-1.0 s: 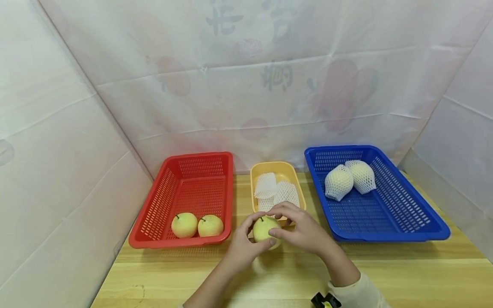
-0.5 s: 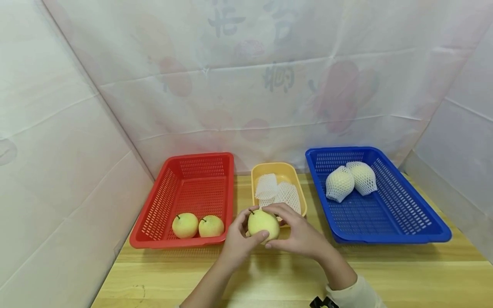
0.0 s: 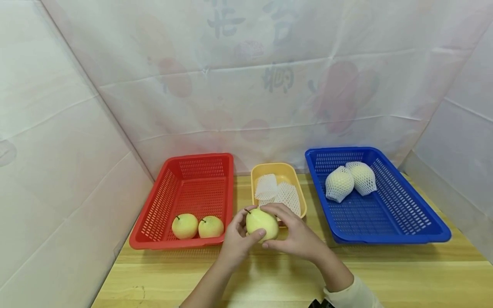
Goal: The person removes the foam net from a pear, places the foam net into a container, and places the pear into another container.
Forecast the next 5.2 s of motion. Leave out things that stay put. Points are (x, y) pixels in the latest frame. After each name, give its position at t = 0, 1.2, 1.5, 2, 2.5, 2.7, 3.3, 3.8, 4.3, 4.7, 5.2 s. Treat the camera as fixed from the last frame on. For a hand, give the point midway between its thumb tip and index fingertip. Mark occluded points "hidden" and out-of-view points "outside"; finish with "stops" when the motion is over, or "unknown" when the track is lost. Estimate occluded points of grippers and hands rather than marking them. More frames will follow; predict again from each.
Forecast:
yellow pear: (262, 224) (247, 211) (234, 205) (219, 200) (187, 193) (181, 197) (177, 205) (177, 209) stops
left hand: (265, 220) (249, 210) (239, 203) (224, 198) (192, 191) (186, 195) (182, 204) (181, 210) (180, 210) (183, 208) (180, 212)
right hand: (265, 229) (250, 216) (237, 213) (228, 211) (225, 223) (224, 224) stops

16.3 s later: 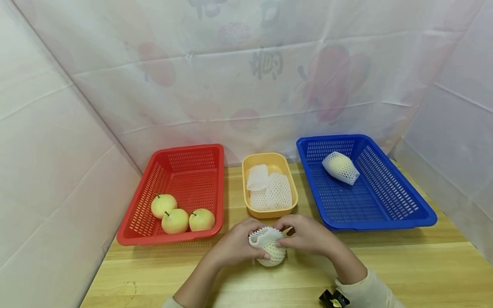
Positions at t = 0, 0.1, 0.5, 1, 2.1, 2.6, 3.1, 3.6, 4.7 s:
white foam net: (268, 244) (268, 244) (269, 244) (270, 246) (269, 243) (268, 241) (266, 234) (267, 231) (268, 224)
left hand: (275, 247) (275, 247) (275, 246) (276, 247) (274, 244) (273, 244) (273, 236) (273, 237) (265, 227)
right hand: (279, 243) (278, 243) (278, 243) (278, 243) (278, 244) (280, 241) (278, 237) (280, 235) (282, 231)

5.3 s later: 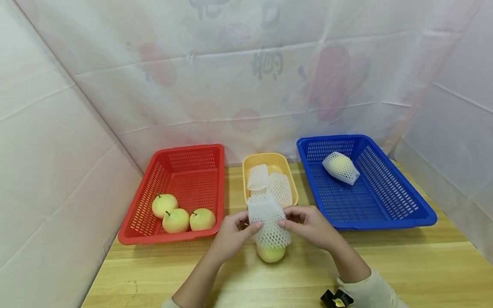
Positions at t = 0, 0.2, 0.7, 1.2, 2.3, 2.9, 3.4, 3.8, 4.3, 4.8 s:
white foam net: (268, 221) (271, 218) (277, 204) (269, 169) (265, 163) (263, 168) stops
left hand: (266, 224) (272, 231) (280, 241) stops
right hand: (284, 225) (285, 221) (292, 203) (281, 171) (273, 166) (269, 172) (267, 173) (267, 177) (266, 175) (265, 185)

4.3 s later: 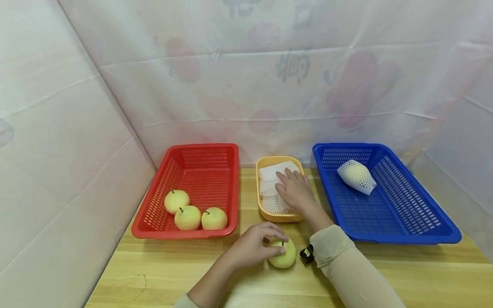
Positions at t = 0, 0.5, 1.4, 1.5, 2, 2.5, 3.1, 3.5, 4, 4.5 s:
yellow pear: (281, 252) (282, 252) (283, 252) (282, 252) (282, 252) (282, 245) (274, 226) (272, 223) (272, 222) (271, 218)
left hand: (291, 249) (292, 249) (293, 249) (292, 249) (292, 253) (294, 250) (282, 226) (278, 221) (278, 220) (274, 214)
right hand: (280, 178) (279, 188) (284, 252) (285, 251) (285, 249) (286, 239) (281, 227) (276, 226) (275, 224) (274, 222)

